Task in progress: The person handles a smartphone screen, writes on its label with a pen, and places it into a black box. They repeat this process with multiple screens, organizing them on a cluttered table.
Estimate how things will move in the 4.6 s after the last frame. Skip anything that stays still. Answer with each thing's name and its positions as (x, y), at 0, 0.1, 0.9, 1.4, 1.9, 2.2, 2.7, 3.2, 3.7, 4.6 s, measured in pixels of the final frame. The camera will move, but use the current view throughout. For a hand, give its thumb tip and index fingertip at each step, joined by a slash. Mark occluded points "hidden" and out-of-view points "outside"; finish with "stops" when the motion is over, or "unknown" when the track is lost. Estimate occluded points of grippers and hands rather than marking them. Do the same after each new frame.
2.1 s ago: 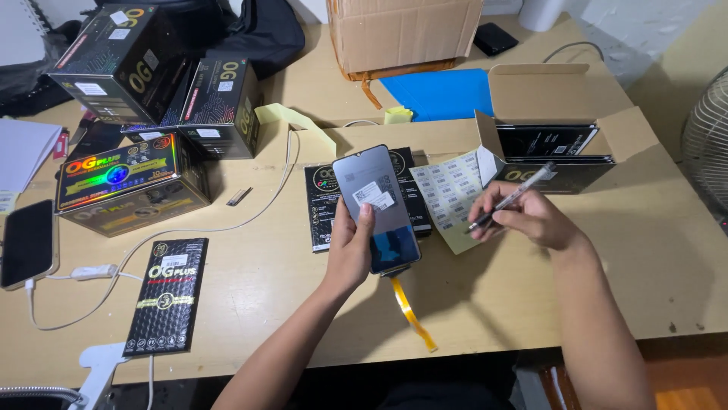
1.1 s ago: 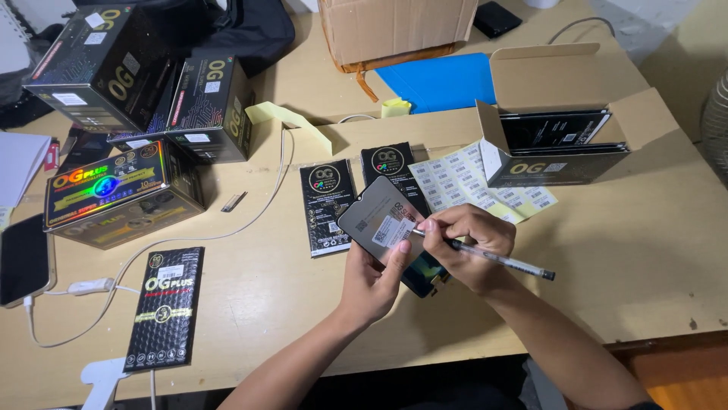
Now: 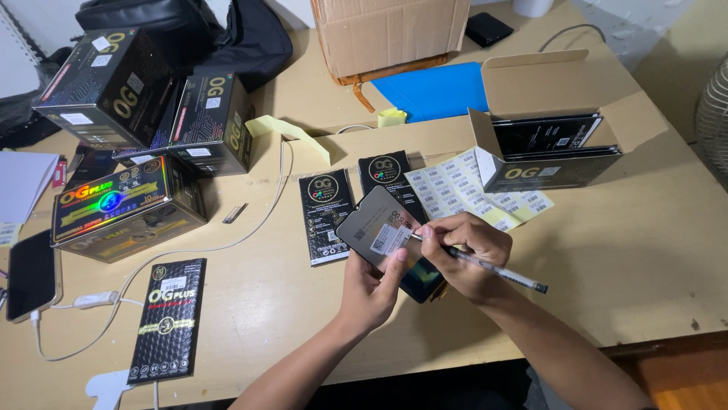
phone screen with white label and orange flex cable: (392, 244) (391, 244) (391, 241) (385, 234) (414, 248) (433, 219) (449, 195) (481, 174) (504, 173) hidden
pen with black grip: (479, 263) (479, 262) (526, 223) (475, 201) (475, 219) (475, 233) stops
black OG bubble sleeve: (328, 216) (328, 216) (328, 216) (328, 216) (328, 216) (329, 216) (306, 222) (372, 232) stops
left hand: (403, 254)/(386, 226) (401, 253)/(385, 226) (398, 241)/(388, 227) (385, 225)/(385, 215) (396, 239)/(405, 253) (358, 217)/(331, 204) (343, 221)/(292, 182) (398, 249)/(377, 194) (403, 253)/(383, 199) (405, 246)/(371, 198)
right hand: (423, 226)/(442, 251) (423, 226)/(442, 250) (454, 204)/(469, 227) (441, 209)/(484, 170) (437, 223)/(427, 184) (462, 191)/(459, 157) (490, 173)/(497, 141) (533, 179)/(569, 150) (555, 178)/(598, 152) (415, 248)/(422, 205)

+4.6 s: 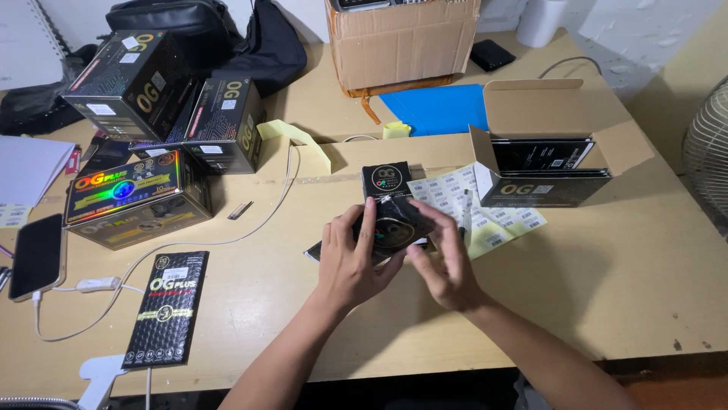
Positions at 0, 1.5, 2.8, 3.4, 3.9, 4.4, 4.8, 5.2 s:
black OG bubble sleeve: (388, 182) (365, 192) (380, 228) (331, 223) stops
black phone screen with printed OG film: hidden hidden (455, 200) (403, 205) (401, 205) (395, 198) (394, 193) (401, 204)
left hand: (403, 248)/(374, 199) (328, 217)/(330, 191) (399, 265)/(391, 206) (361, 221)/(361, 205) (378, 236)/(367, 191) (367, 232)/(364, 216) (363, 237)/(359, 212) (370, 246)/(367, 217)
right hand: (412, 250)/(421, 211) (496, 189)/(493, 160) (496, 184)/(482, 197) (455, 206)/(438, 202) (460, 205)/(463, 204) (417, 283)/(419, 285) (469, 262)/(474, 259) (453, 260)/(461, 259)

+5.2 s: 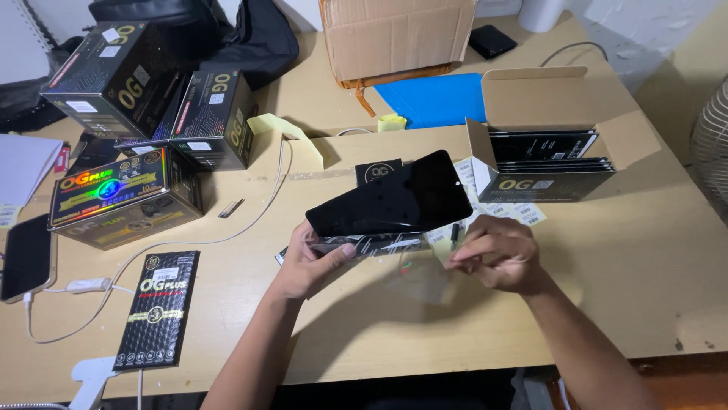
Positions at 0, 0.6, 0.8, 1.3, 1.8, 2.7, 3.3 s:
black phone screen with printed OG film: (391, 203) (381, 192) (400, 233) (407, 249) (412, 231) (411, 211) (413, 218)
left hand: (359, 247)/(356, 216) (359, 232)/(356, 211) (370, 245)/(375, 238) (356, 228)/(367, 242) (364, 229)/(383, 225) (367, 229)/(389, 208) (352, 228)/(376, 212)
right hand: (444, 262)/(452, 261) (459, 230)/(467, 230) (465, 221)/(473, 226) (472, 204)/(470, 213) (483, 208)/(483, 215) (399, 263)/(389, 243) (497, 210)/(486, 179)

